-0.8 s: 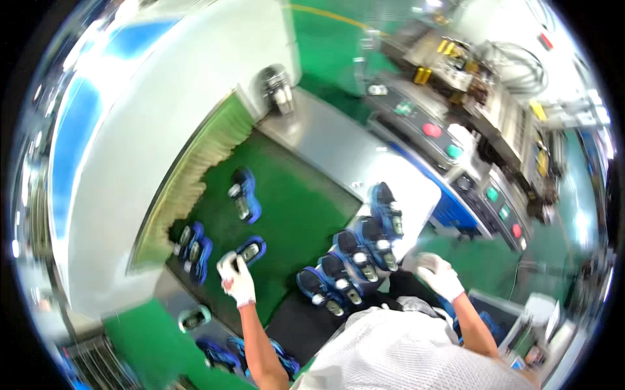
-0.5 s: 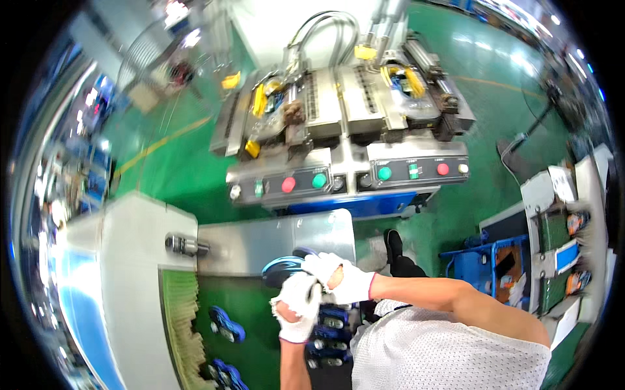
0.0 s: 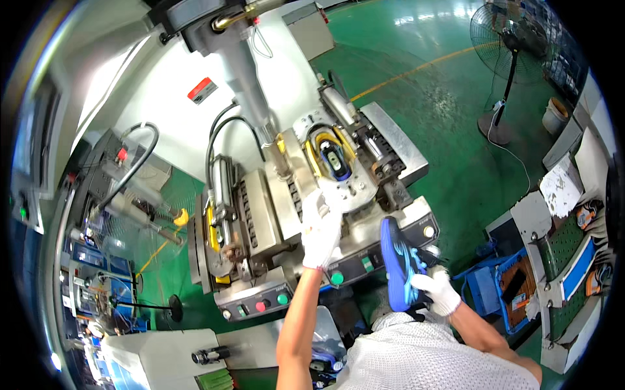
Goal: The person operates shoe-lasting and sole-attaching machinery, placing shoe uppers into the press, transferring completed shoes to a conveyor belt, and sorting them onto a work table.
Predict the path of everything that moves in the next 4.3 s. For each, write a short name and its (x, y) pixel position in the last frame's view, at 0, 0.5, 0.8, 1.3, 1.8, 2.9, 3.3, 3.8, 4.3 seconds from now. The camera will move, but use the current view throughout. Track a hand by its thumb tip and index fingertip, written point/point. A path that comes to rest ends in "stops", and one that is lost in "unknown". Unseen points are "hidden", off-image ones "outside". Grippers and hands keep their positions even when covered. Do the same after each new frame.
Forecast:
black and blue sneaker: (401, 263) (435, 249) (398, 194) (334, 159) (312, 172) hidden hidden hidden hidden
black and blue sneaker: (334, 158) (335, 163) (333, 178) (319, 348) (320, 339) (331, 333) (451, 320) (576, 305) (571, 248)
black and blue sneaker: (325, 362) (325, 362) (325, 362) (325, 362) (325, 362) (314, 346) (429, 321) (567, 251) hidden
left hand: (336, 207)/(317, 192) (333, 154)/(320, 155) (320, 188)/(305, 177) (318, 351)/(303, 352) (335, 337)/(327, 349) (321, 355)/(315, 352) (419, 339)/(410, 315) (557, 263)/(559, 235) (485, 303)/(487, 288)
right hand: (412, 280)/(406, 268) (442, 270)/(439, 254) (405, 211)/(410, 200) (329, 162)/(340, 155) (321, 186)/(324, 159) (333, 333)/(344, 329) (455, 330)/(470, 316) (568, 310)/(578, 314) (566, 277)/(577, 269)

